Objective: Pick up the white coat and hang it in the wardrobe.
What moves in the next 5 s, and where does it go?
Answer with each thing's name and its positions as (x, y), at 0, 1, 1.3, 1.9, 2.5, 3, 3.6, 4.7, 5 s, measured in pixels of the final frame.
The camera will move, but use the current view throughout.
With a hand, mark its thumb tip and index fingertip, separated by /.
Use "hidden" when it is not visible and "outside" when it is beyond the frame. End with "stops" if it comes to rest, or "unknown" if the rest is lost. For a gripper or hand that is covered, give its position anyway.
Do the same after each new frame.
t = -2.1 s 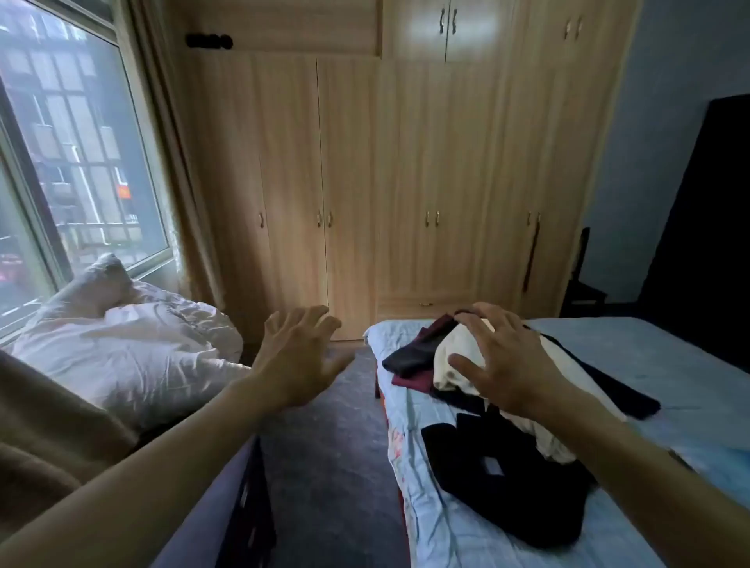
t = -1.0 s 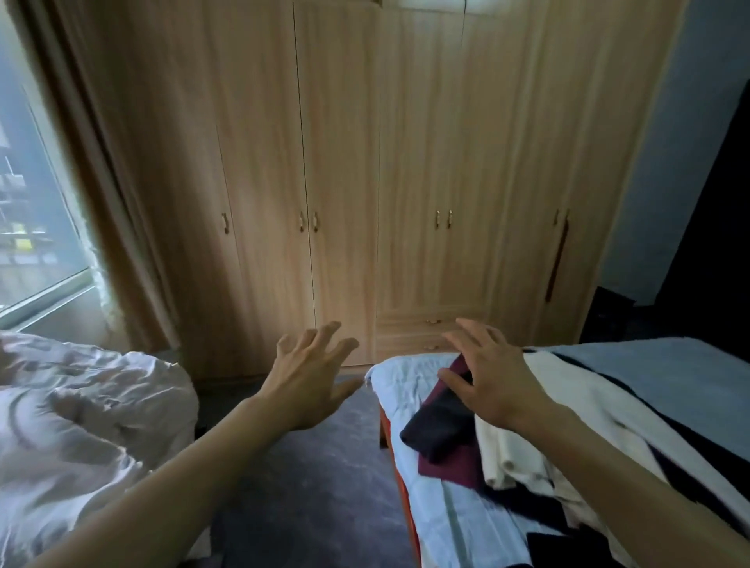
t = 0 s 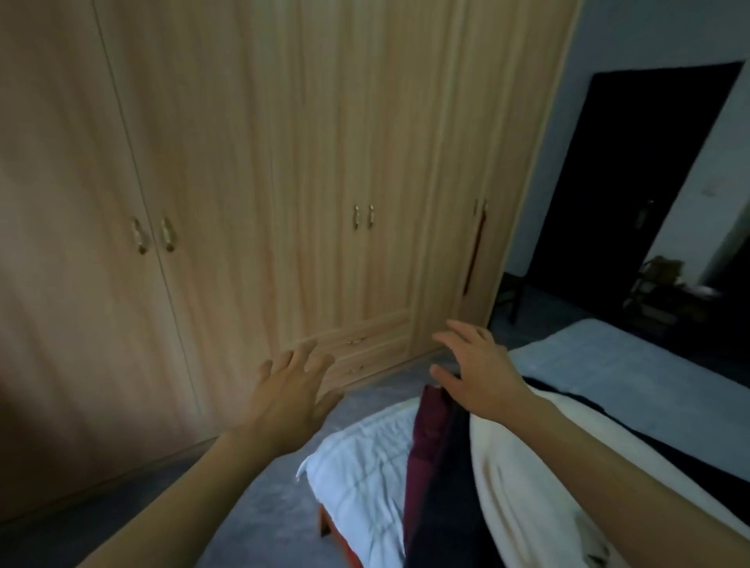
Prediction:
white coat on a purple hanger: (551, 492) (551, 492) (551, 492) (551, 492) (551, 492) (551, 492) (551, 492) (538, 450) (554, 424)
left hand: (343, 388)/(333, 363) (428, 290)/(433, 289) (451, 300)/(460, 299) (518, 335)/(520, 328) (530, 352)/(527, 347) (523, 368)/(520, 359) (510, 395)/(511, 386) (506, 390)/(530, 374) (528, 359)/(550, 345)
right hand: (430, 365)/(433, 331) (469, 308)/(483, 292) (487, 313)/(506, 298) (562, 341)/(581, 326) (574, 357)/(585, 346) (557, 370)/(562, 362) (544, 391)/(544, 382) (561, 397)/(558, 387) (588, 376)/(585, 363)

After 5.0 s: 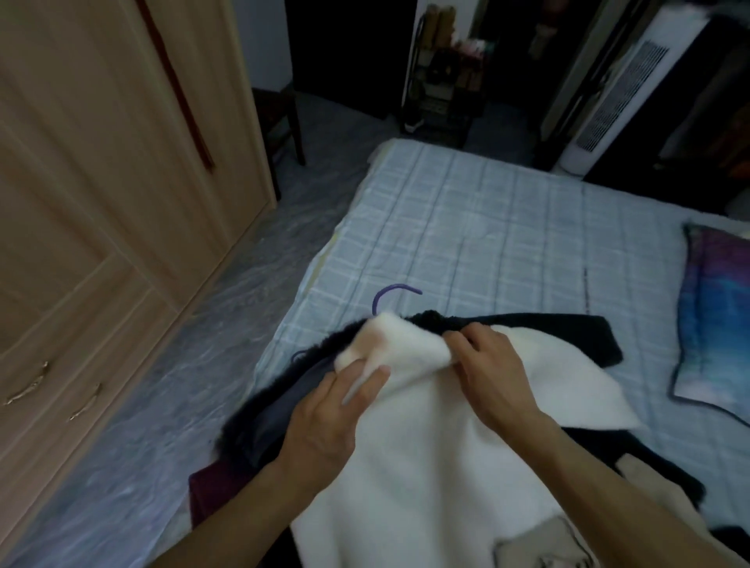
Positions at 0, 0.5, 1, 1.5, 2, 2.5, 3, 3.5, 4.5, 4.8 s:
white coat on a purple hanger: (428, 463) (404, 560) hidden hidden hidden hidden hidden hidden hidden hidden
left hand: (348, 400)/(383, 365) (307, 479)/(408, 499) unknown
right hand: (460, 366)/(450, 343) (670, 487)/(711, 481) unknown

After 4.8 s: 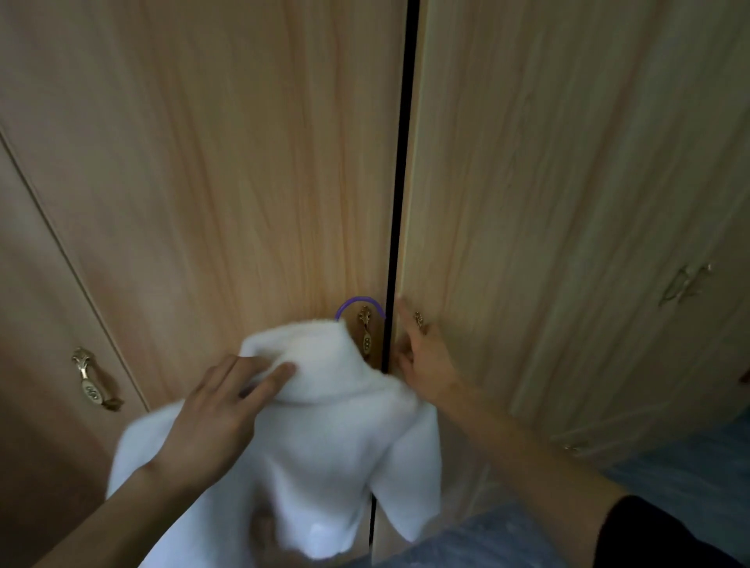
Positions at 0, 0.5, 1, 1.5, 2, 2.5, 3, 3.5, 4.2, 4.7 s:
white coat on a purple hanger: (299, 451) (314, 484) (335, 512) (374, 524) outside outside outside outside (699, 527) (687, 439)
wooden wardrobe door, right-hinged: (510, 223) (534, 229) (557, 237) (603, 252) outside outside outside outside stops
left hand: (227, 399)/(277, 354) (235, 418)/(287, 371) (268, 426)/(323, 382) (293, 435)/(350, 388) (418, 471)/(469, 426) (535, 499)/(606, 467) (591, 495)/(658, 463) (591, 459)/(647, 428) (584, 357)/(676, 306) (606, 235)/(666, 173)
right hand: (400, 353)/(399, 295) (435, 373)/(419, 331) (473, 409)/(459, 365) (523, 434)/(508, 396) (681, 509)/(664, 457) outside outside outside outside outside

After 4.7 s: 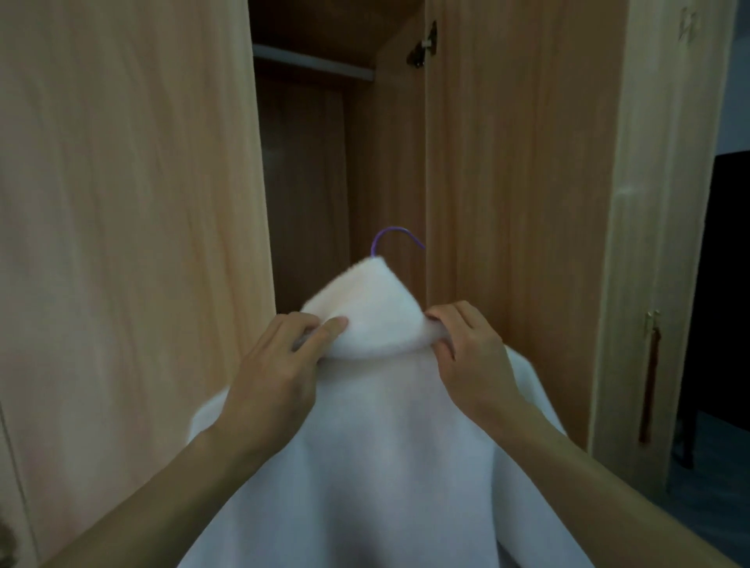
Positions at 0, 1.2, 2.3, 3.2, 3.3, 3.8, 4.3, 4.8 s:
white coat on a purple hanger: (375, 445) (369, 372) (363, 387) (350, 407) (358, 412) (378, 450) (362, 480) outside
wooden wardrobe door, left-hinged: (129, 293) (129, 293) (147, 286) (167, 299) (168, 308) (166, 329) (135, 338) (49, 344)
left hand: (310, 349)/(333, 320) (323, 328)/(342, 288) (271, 338)/(267, 309) (273, 322)/(266, 323) (271, 328)/(264, 326) (277, 340)/(281, 322) (227, 380)/(246, 355) (85, 465)/(156, 404)
right hand: (443, 339)/(430, 312) (403, 290)/(392, 275) (390, 320)/(379, 312) (381, 331)/(369, 321) (386, 332)/(374, 322) (394, 353)/(383, 342) (376, 361)/(360, 353) (325, 404)/(310, 390)

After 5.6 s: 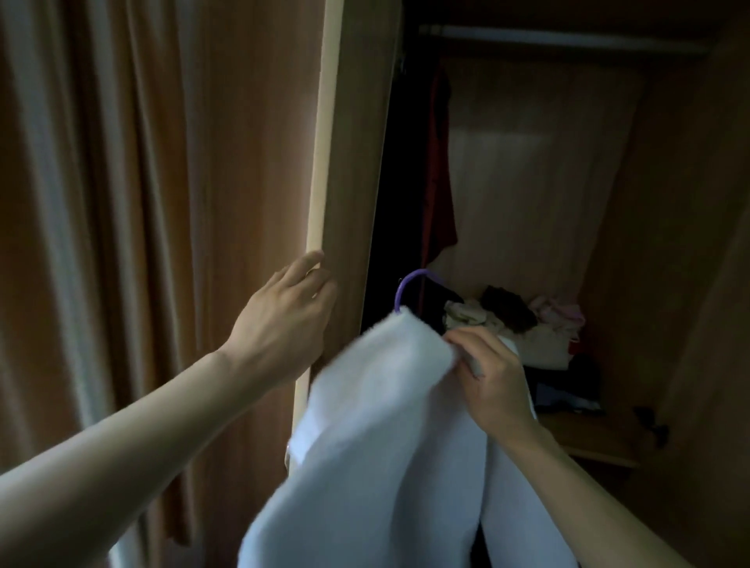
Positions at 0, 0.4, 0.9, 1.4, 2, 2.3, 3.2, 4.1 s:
white coat on a purple hanger: (398, 468) (382, 468) (452, 448) (547, 404) (595, 315) (581, 271) (545, 193) (520, 152)
left hand: (305, 315)/(325, 291) (290, 321)/(316, 297) (425, 396)/(424, 355) (482, 327)/(513, 300) (560, 243)/(584, 220) (546, 215)/(585, 193) (540, 133)/(564, 110) (531, 104)/(542, 91)
right hand: (461, 351)/(449, 334) (450, 347)/(438, 327) (512, 330)/(503, 310) (610, 310)/(606, 286) (648, 244)/(658, 229) (636, 216)/(646, 200) (606, 128)/(609, 119) (562, 102)/(562, 100)

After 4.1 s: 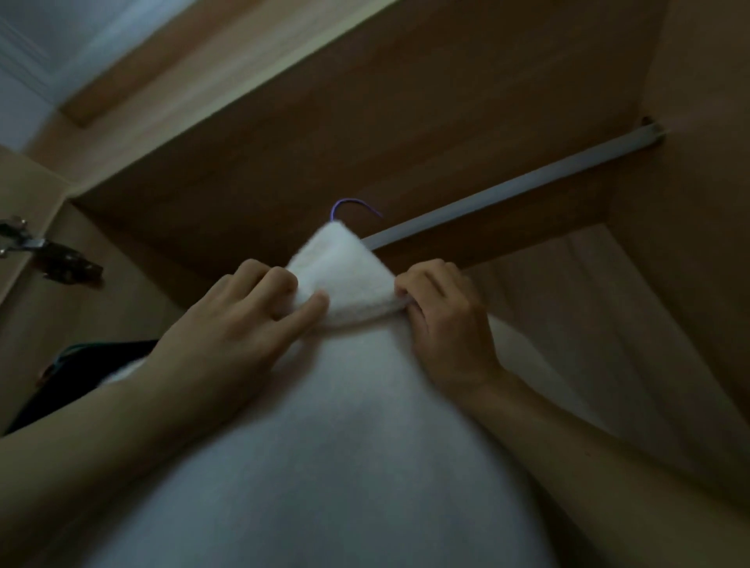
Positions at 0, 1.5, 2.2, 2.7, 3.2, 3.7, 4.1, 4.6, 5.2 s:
white coat on a purple hanger: (346, 439) (317, 423) (291, 502) (289, 520) (324, 506) (415, 477) (427, 444) (419, 447) (502, 420)
left hand: (283, 324)/(314, 291) (293, 325)/(304, 292) (225, 364)/(215, 330) (225, 358)/(260, 339) (281, 363)/(298, 326) (360, 355)/(336, 314) (392, 330)/(341, 283) (403, 338)/(348, 303) (473, 300)/(424, 261)
right hand: (407, 294)/(399, 292) (363, 322)/(364, 309) (245, 399)/(258, 339) (227, 399)/(243, 338) (270, 412)/(285, 338) (351, 409)/(342, 334) (395, 383)/(370, 323) (409, 392)/(385, 332) (486, 360)/(467, 292)

